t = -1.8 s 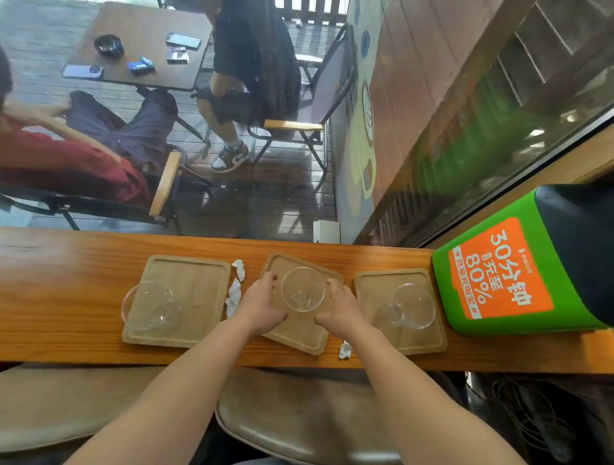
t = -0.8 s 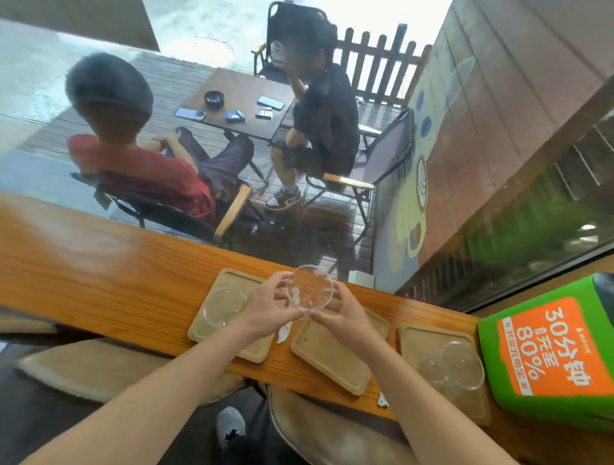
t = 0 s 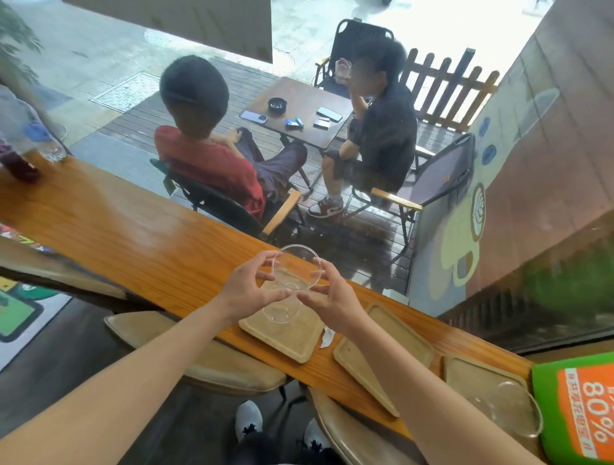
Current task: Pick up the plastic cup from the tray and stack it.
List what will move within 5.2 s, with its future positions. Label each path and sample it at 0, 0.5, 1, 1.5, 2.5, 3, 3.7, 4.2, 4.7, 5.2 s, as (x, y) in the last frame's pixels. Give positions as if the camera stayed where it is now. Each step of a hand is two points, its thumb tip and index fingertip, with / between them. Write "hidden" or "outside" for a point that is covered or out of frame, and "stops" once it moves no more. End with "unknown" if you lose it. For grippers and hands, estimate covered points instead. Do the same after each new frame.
clear plastic cup: (296, 269) (283, 288) (281, 297) (281, 307) stops
clear plastic cup: (507, 409) (507, 409) (507, 409) (507, 409) (507, 409) (507, 409) (507, 409) (507, 409) (503, 400) (508, 379)
left hand: (293, 289)/(283, 253) (282, 307)/(273, 266) (277, 315)/(273, 275) (275, 325)/(272, 287) (267, 319)/(271, 284) (353, 327)/(356, 324) (477, 428)/(481, 423) (465, 408)/(468, 398) (489, 415)/(498, 384) (492, 399)/(511, 367)
right hand: (294, 292)/(310, 258) (283, 308)/(294, 279) (285, 314)/(297, 286) (283, 325)/(295, 295) (302, 329)/(314, 304) (392, 356)/(392, 357) outside (493, 439)/(517, 433) (491, 414)/(523, 401) (488, 392)/(520, 377)

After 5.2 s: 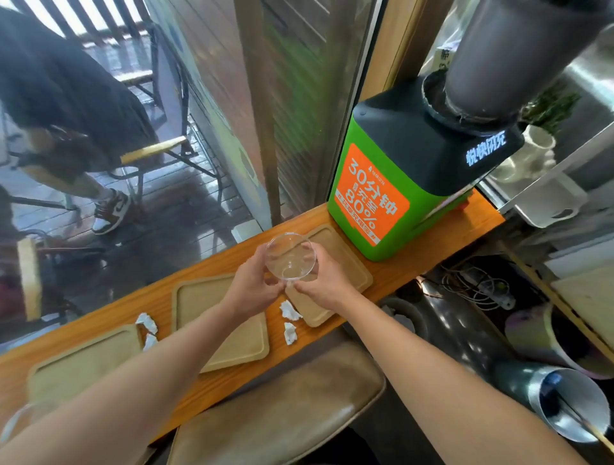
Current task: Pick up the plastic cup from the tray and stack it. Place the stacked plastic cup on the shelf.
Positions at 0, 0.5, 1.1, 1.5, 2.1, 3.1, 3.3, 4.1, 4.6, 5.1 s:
clear plastic cup: (21, 425) (21, 425) (21, 425) (21, 425) (21, 425) (57, 427) (46, 413) outside outside outside
clear plastic cup: (290, 258) (176, 283) outside outside (9, 449) (42, 432) (28, 420) outside outside outside
clear plastic cup: (24, 427) (24, 427) (24, 427) (24, 427) (24, 427) (56, 432) (45, 418) outside outside outside
left hand: (293, 283)/(285, 247) (186, 315)/(168, 275) (16, 426)/outside outside outside (62, 454)/(50, 415) (49, 441)/(36, 399) outside outside outside
right hand: (287, 282)/(301, 242) (186, 318)/(186, 266) (18, 429)/outside outside outside/(21, 411) outside/(50, 410) outside/(50, 400) outside outside outside

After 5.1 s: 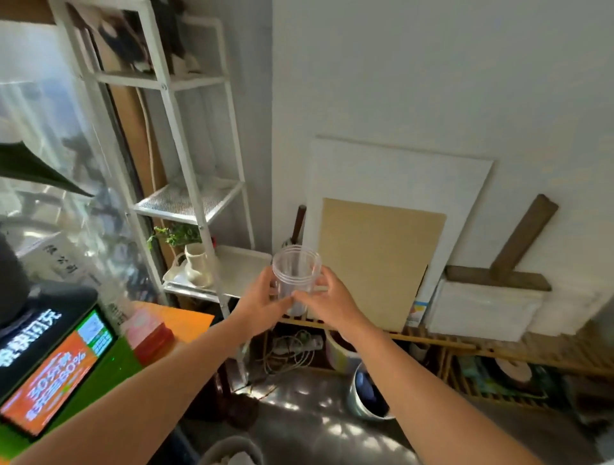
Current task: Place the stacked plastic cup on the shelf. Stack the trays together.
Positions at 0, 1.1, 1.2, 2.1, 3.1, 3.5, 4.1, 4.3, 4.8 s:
clear plastic cup: (296, 273) (262, 219) (261, 223) (245, 252) (248, 252) (248, 252) hidden hidden hidden
clear plastic cup: (296, 268) (262, 216) (261, 220) (244, 251) (247, 252) (247, 252) hidden hidden hidden
clear plastic cup: (296, 279) (262, 220) (262, 225) (245, 254) (248, 254) (248, 254) hidden hidden hidden
left hand: (295, 296)/(288, 268) (270, 221)/(256, 223) (269, 220)/(255, 225) (249, 263)/(232, 255) (248, 259)/(235, 258) (251, 267)/(248, 271) (214, 433)/(208, 445) outside outside
right hand: (290, 290)/(305, 265) (262, 230)/(265, 224) (261, 236)/(263, 229) (247, 259)/(247, 251) (260, 261)/(260, 260) (258, 263)/(258, 267) (218, 403)/(222, 401) outside outside

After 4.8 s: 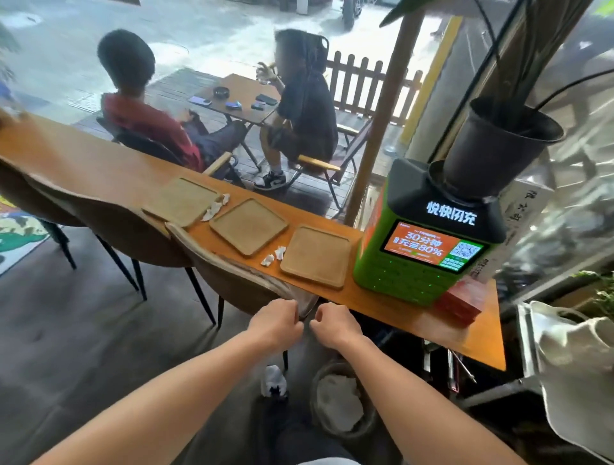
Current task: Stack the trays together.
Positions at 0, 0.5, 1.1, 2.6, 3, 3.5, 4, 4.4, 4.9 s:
square wooden tray: (248, 226) (248, 226) (248, 226) (245, 226) (240, 221) (212, 196) (182, 190) (184, 198) (183, 197)
left hand: (301, 319)/(296, 320) (277, 247)/(274, 249) (231, 225)/(228, 225) (231, 212)/(223, 213) (227, 208)/(223, 207) (195, 185)/(191, 184) (167, 180)/(163, 181) (163, 192)/(164, 191) (157, 195)/(159, 197)
right hand: (312, 319)/(315, 322) (292, 257)/(294, 262) (252, 227)/(253, 231) (257, 234)/(270, 247) (249, 229)/(263, 240) (220, 204)/(234, 215) (191, 196)/(205, 206) (193, 202)/(204, 209) (189, 202)/(204, 209)

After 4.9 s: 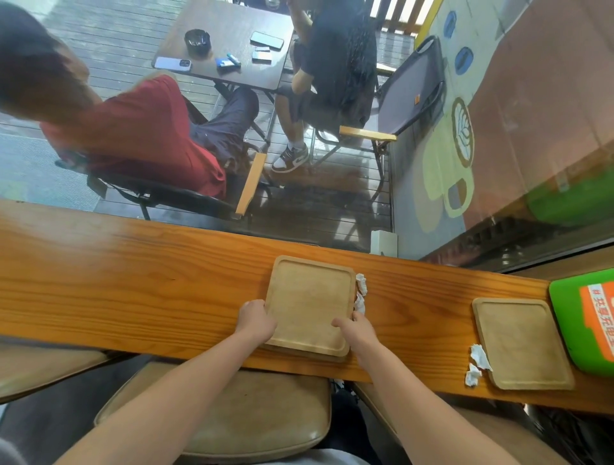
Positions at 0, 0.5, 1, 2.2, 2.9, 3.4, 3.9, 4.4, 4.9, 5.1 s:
square wooden tray: (522, 343) (522, 343) (522, 343) (525, 345) (417, 309) (324, 301) (316, 297) (313, 302) (310, 305) (308, 306)
left hand: (272, 315)/(271, 313) (325, 306)/(325, 305) (489, 351)/(484, 354) (500, 328)/(475, 329) (403, 295)/(380, 289) (309, 287)/(286, 281) (301, 284)/(281, 280) (287, 294)/(276, 292) (267, 308)/(270, 307) (263, 307)/(267, 305)
right hand: (334, 321)/(343, 313) (381, 332)/(378, 329) (537, 370)/(531, 372) (558, 356)/(564, 362) (449, 314)/(455, 313) (356, 310)/(364, 313) (346, 306)/(356, 309) (342, 319)/(350, 313) stops

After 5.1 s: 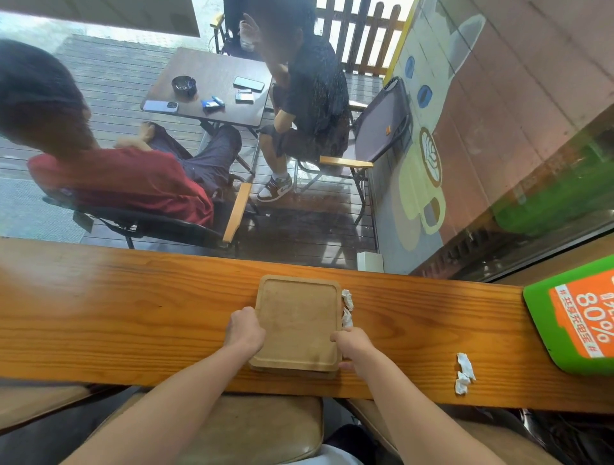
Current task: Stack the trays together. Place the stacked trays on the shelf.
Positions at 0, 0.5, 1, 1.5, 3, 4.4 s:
square wooden tray: (296, 328) (296, 328) (295, 327) (292, 332) outside outside
square wooden tray: (296, 323) (297, 322) (296, 322) (293, 325) outside outside
square wooden tray: (295, 333) (295, 333) (295, 333) (291, 340) outside outside
left hand: (252, 327)/(256, 325) (255, 324)/(257, 329) (265, 322)/(260, 325) (264, 316)/(256, 325) outside outside
right hand: (332, 338)/(339, 330) (333, 339)/(339, 332) (322, 335)/(339, 338) (313, 337)/(329, 341) outside outside

